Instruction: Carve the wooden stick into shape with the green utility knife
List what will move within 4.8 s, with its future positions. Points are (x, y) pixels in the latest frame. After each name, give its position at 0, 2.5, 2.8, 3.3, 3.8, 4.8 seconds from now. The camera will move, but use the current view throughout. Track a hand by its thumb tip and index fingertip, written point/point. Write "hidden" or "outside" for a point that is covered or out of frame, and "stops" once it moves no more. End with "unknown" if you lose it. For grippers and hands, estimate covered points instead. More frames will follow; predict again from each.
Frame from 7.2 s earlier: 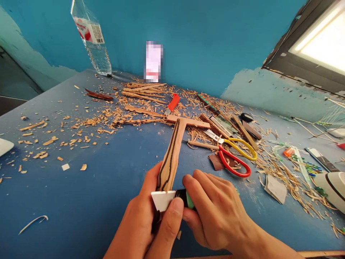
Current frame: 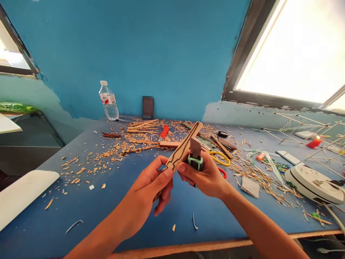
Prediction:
wooden stick with black outline markings: (177, 157) (159, 163) (155, 162) (150, 156) (157, 159) (165, 165)
green utility knife: (195, 160) (173, 178) (168, 174) (177, 170) (187, 165) (178, 185)
left hand: (173, 166)/(171, 177) (169, 169)/(165, 179) (167, 165)/(161, 180) (168, 169)/(155, 171) (165, 167)/(159, 171) (173, 180)/(165, 181)
right hand: (175, 172)/(180, 173) (170, 171)/(171, 175) (170, 166)/(169, 173) (170, 171)/(170, 171) (170, 165)/(175, 171) (174, 189)/(172, 185)

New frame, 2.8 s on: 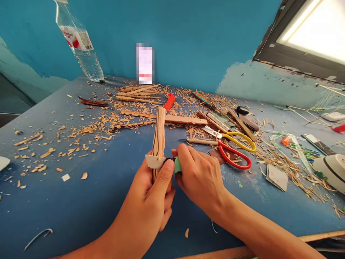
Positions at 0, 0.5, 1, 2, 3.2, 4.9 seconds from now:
wooden stick with black outline markings: (158, 147) (150, 139) (161, 144) (176, 155) (163, 150) (169, 154)
green utility knife: (177, 165) (195, 161) (217, 158) (191, 179) (200, 155) (188, 171)
left hand: (180, 157)/(167, 174) (184, 165)/(159, 163) (178, 161)/(165, 163) (192, 182)/(176, 181) (167, 152)/(163, 168) (189, 169)/(176, 161)
right hand: (181, 153)/(178, 161) (182, 161)/(183, 162) (187, 156)/(193, 167) (186, 183)/(183, 179) (178, 167)/(188, 166) (190, 169)/(187, 167)

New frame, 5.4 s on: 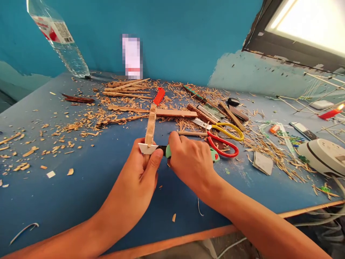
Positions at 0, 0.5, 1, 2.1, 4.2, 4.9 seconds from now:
wooden stick with black outline markings: (149, 142) (148, 144) (150, 160) (152, 146) hidden (120, 123)
green utility knife: (174, 152) (189, 141) (180, 149) (174, 163) (169, 144) (178, 149)
left hand: (163, 147)/(157, 156) (164, 165)/(160, 154) (156, 156)/(159, 160) (165, 164)/(161, 149) unknown
right hand: (175, 145)/(173, 148) (169, 144)/(184, 149) (158, 156)/(169, 151) (172, 163)/(171, 160) (169, 139)/(167, 141) (147, 167)/(162, 160)

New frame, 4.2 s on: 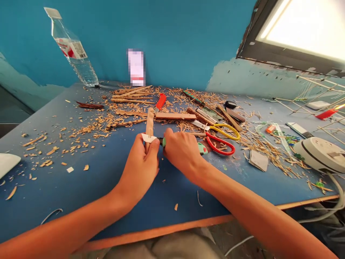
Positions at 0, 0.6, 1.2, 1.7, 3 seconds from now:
wooden stick with black outline markings: hidden (133, 123) (146, 152) (127, 177) (135, 187)
green utility knife: (171, 143) (178, 144) (180, 178) (164, 152) (151, 162)
right hand: (171, 139)/(169, 141) (154, 157)/(165, 153) (174, 184)/(173, 173) (167, 152)/(157, 151) (133, 163)/(152, 164)

